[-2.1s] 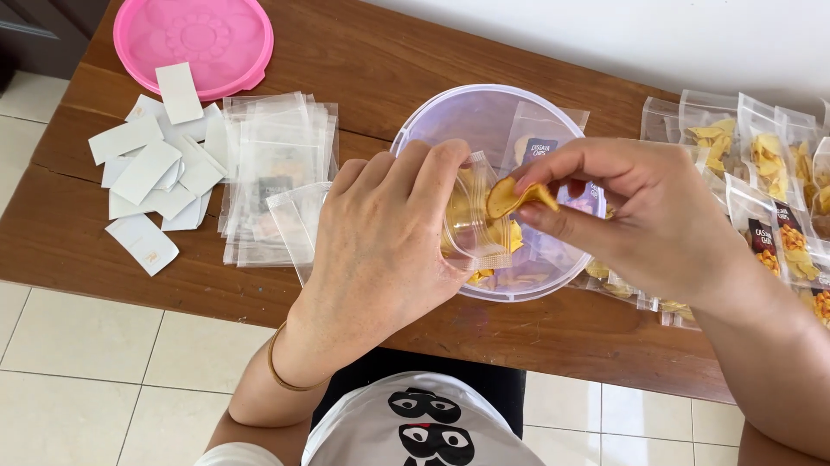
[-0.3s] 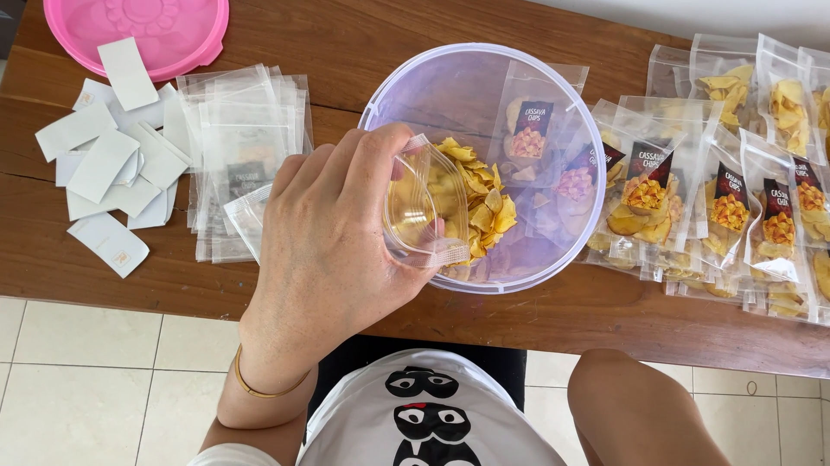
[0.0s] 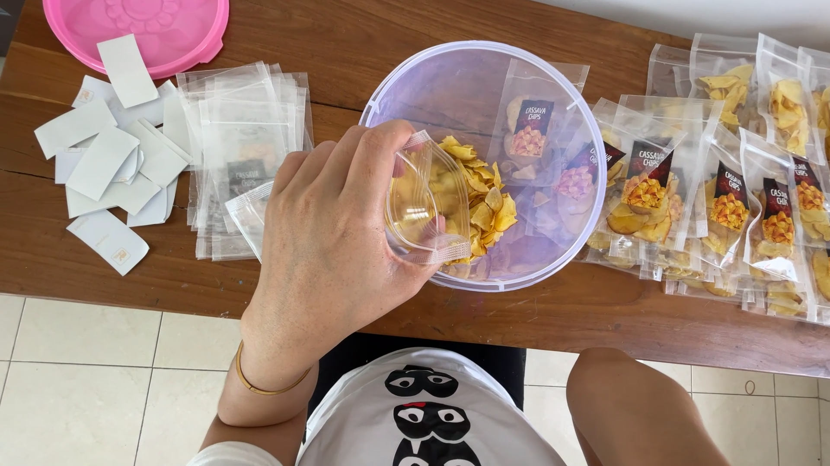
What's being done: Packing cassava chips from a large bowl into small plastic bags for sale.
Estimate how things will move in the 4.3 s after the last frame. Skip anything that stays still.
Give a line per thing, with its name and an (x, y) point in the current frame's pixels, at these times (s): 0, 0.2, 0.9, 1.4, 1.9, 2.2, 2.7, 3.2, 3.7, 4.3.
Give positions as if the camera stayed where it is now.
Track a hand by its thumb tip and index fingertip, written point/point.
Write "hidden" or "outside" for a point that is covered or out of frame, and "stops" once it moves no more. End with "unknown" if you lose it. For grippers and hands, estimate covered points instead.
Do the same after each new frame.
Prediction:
clear zip bag with cassava chips label: (406, 206) (406, 208) (369, 216) (374, 212) (378, 205) (422, 191) (484, 191) (424, 186) (425, 184) (418, 167)
pinch of yellow cassava chips: hidden hidden hidden hidden (484, 191) (533, 172) (517, 172) hidden hidden hidden
left hand: (433, 221)/(411, 151) (435, 220)/(410, 153) (391, 232)/(368, 160) (410, 242)/(372, 155) (404, 223)/(376, 149) (397, 181)/(417, 129) (447, 184)/(490, 111) (452, 201)/(421, 118) (394, 205)/(416, 134) (408, 191)/(406, 99)

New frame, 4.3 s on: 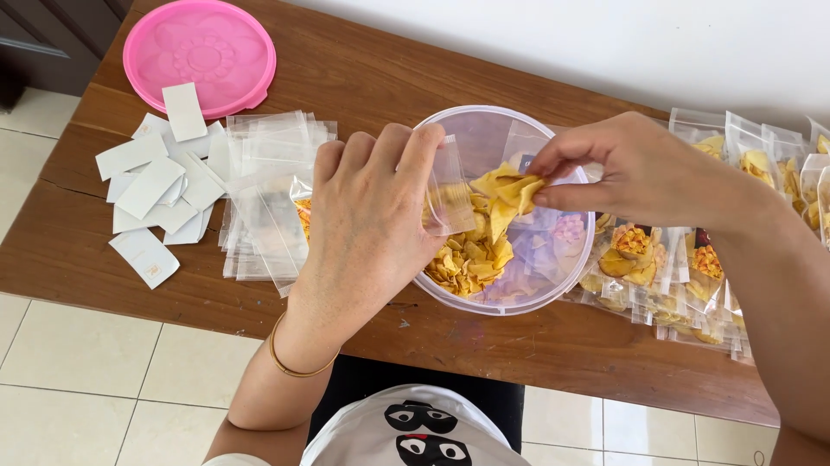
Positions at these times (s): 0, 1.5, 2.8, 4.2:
clear zip bag with cassava chips label: (438, 197) (491, 193) (499, 189) (503, 233)
bunch of yellow cassava chips: (508, 194) (557, 159) hidden hidden
left hand: (427, 218)/(434, 142) (505, 211)/(492, 124) (558, 263)/(479, 89) (495, 182)/(529, 184)
right hand: (538, 202)/(523, 183) (585, 159)/(564, 141) (565, 196)/(560, 180) (607, 178)/(599, 126)

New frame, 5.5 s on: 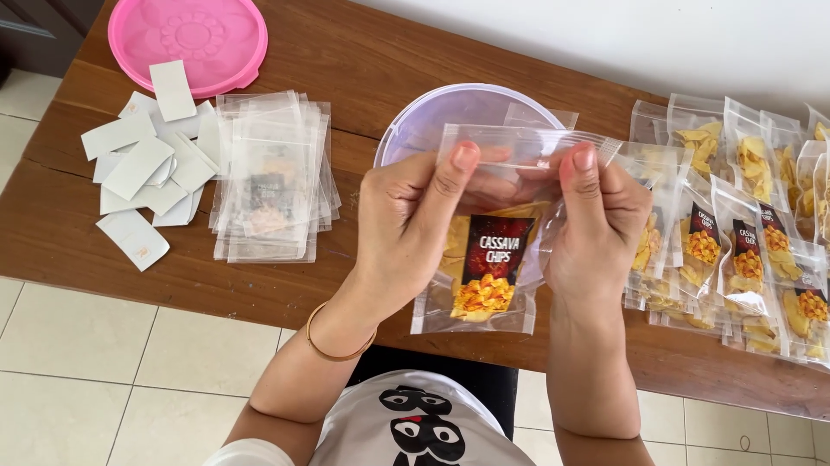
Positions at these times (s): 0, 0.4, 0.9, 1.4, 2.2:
clear zip bag with cassava chips label: (495, 230) (495, 237) (501, 234) (551, 230) (671, 210)
left hand: (477, 154)/(506, 173) (499, 170)/(490, 192) (482, 154)/(494, 172) (524, 241)/(434, 120) (586, 261)/(605, 211)
right hand: (582, 155)/(539, 168) (540, 171)/(523, 170) (588, 161)/(525, 169) (636, 261)/(612, 276) (709, 232)/(687, 241)

